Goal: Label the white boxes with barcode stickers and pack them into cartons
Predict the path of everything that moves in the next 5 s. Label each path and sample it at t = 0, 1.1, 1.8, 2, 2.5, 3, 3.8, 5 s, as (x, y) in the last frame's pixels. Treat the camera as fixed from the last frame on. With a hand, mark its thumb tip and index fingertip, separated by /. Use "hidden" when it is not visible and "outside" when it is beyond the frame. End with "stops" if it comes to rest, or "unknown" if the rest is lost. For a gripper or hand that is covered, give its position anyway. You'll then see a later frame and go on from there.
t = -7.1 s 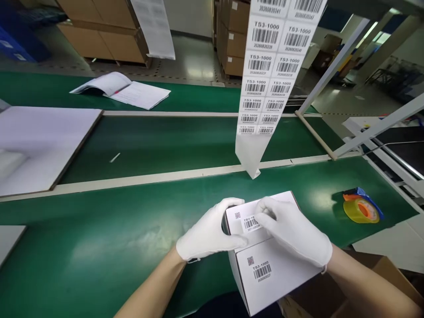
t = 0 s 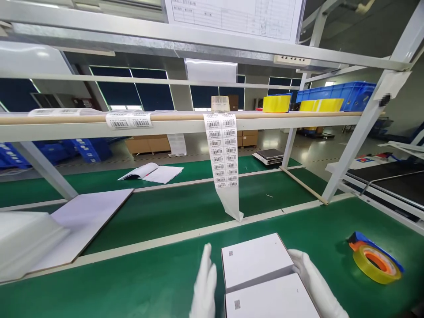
strip of barcode labels: (224, 163) (228, 172) (232, 175) (233, 179) (235, 187) (235, 188) (232, 175) (223, 175)
white box: (270, 302) (267, 315) stops
barcode sticker: hidden (221, 201) (248, 307) (247, 311) (247, 311) (246, 311) (249, 315) (249, 315)
barcode sticker: hidden hidden (244, 194) (244, 194) (244, 194) (244, 194) (244, 194) (268, 227)
left hand: (223, 270)/(215, 241) (231, 205)/(231, 190) (235, 212)/(231, 186) (233, 210)/(229, 186) (235, 211)/(230, 188) (235, 213)/(232, 191) (238, 207)/(231, 186) (221, 216)/(209, 196)
right hand: (304, 251)/(287, 251) (233, 197)/(226, 196) (261, 298)/(264, 315) (260, 303)/(262, 317) (260, 304)/outside (261, 305)/outside outside/(286, 280) (264, 225)/(261, 230)

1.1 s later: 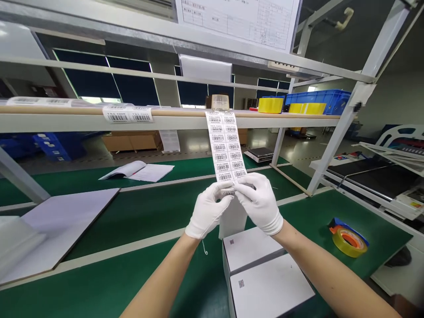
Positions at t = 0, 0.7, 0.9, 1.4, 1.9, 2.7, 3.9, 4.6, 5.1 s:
strip of barcode labels: (228, 168) (231, 171) (232, 175) (234, 182) (234, 182) (231, 171) (221, 171) stops
barcode sticker: (227, 192) (253, 283) (250, 287) (250, 287) (250, 287) (252, 291) stops
barcode sticker: hidden (243, 188) (243, 188) (243, 188) (243, 188) (243, 188) (266, 216) (247, 245) (242, 255)
left hand: (234, 196)/(233, 183) (236, 203)/(232, 180) (234, 202)/(230, 180) (236, 203)/(231, 182) (237, 204)/(234, 184) (239, 198)/(232, 180) (222, 208)/(209, 191) (236, 258)/(224, 224) (240, 276)/(233, 240)
right hand: (237, 188)/(231, 187) (262, 276)/(265, 288) (261, 281)/(263, 291) (261, 281)/(264, 294) (262, 282)/(263, 295) (273, 293)/(282, 259) (263, 213)/(260, 218) (247, 235)/(252, 242) (247, 243)/(248, 250)

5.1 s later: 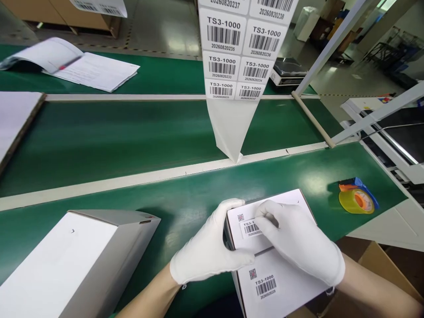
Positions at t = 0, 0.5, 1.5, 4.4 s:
white box: (280, 281) (280, 281) (280, 285) outside
white box: (268, 221) (268, 221) (263, 223) (321, 313)
barcode sticker: (266, 286) (266, 286) (266, 285) outside
barcode sticker: (252, 228) (251, 227) (249, 219) hidden
left hand: (249, 260)/(240, 205) (249, 259)/(241, 205) (244, 229)/(242, 203) outside
right hand: (263, 218)/(265, 231) (263, 218)/(264, 230) (244, 267)/(255, 206) (318, 300)/(322, 297)

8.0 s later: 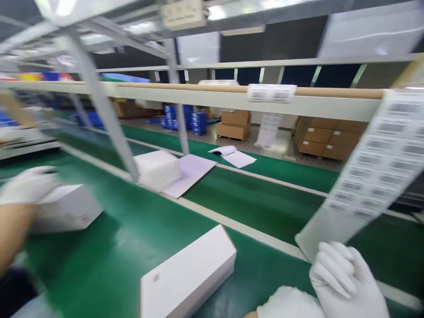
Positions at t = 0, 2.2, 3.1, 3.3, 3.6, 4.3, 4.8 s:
strip of barcode labels: (368, 172) (368, 172) (382, 198) (398, 210) (392, 207) (356, 212) (356, 212)
white box: (189, 276) outside outside outside outside outside outside
white box: (65, 208) hidden hidden hidden hidden outside outside
barcode sticker: hidden hidden hidden (390, 238) (385, 232) outside outside
left hand: outside outside (392, 242)/(385, 209) (412, 255)/(398, 220) (420, 259)/(412, 229) outside/(335, 291) outside
right hand: (343, 250)/(356, 268) outside outside outside outside outside unknown

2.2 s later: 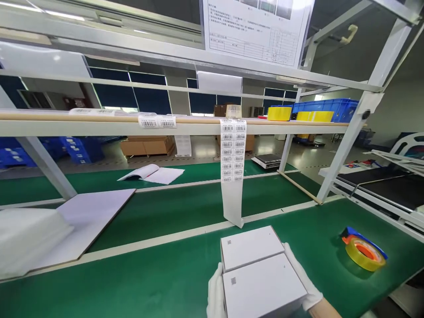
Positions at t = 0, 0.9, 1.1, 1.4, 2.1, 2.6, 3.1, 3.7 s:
strip of barcode labels: (233, 170) (239, 170) (240, 173) (240, 172) (234, 181) stops
white box: (252, 247) (260, 245) (260, 245) (260, 245) (257, 243) (255, 246) stops
white box: (264, 286) (275, 274) (275, 274) (275, 274) (265, 288) (267, 285) (269, 280) (269, 280)
barcode sticker: hidden hidden (238, 186) (236, 185) (258, 231) (277, 273) (264, 301) (264, 305)
left hand: (236, 289)/(233, 270) (240, 188)/(238, 174) (243, 189)/(241, 177) (242, 188)/(242, 179) (248, 263)/(239, 227) (243, 290)/(232, 256) outside/(242, 278) outside/(241, 279)
right hand: (280, 246)/(267, 253) (274, 201)/(270, 197) (256, 185)/(250, 183) (245, 181)/(240, 181) (285, 273)/(279, 245) (278, 261)/(284, 274) (269, 283)/(274, 293) (270, 285)/(272, 297)

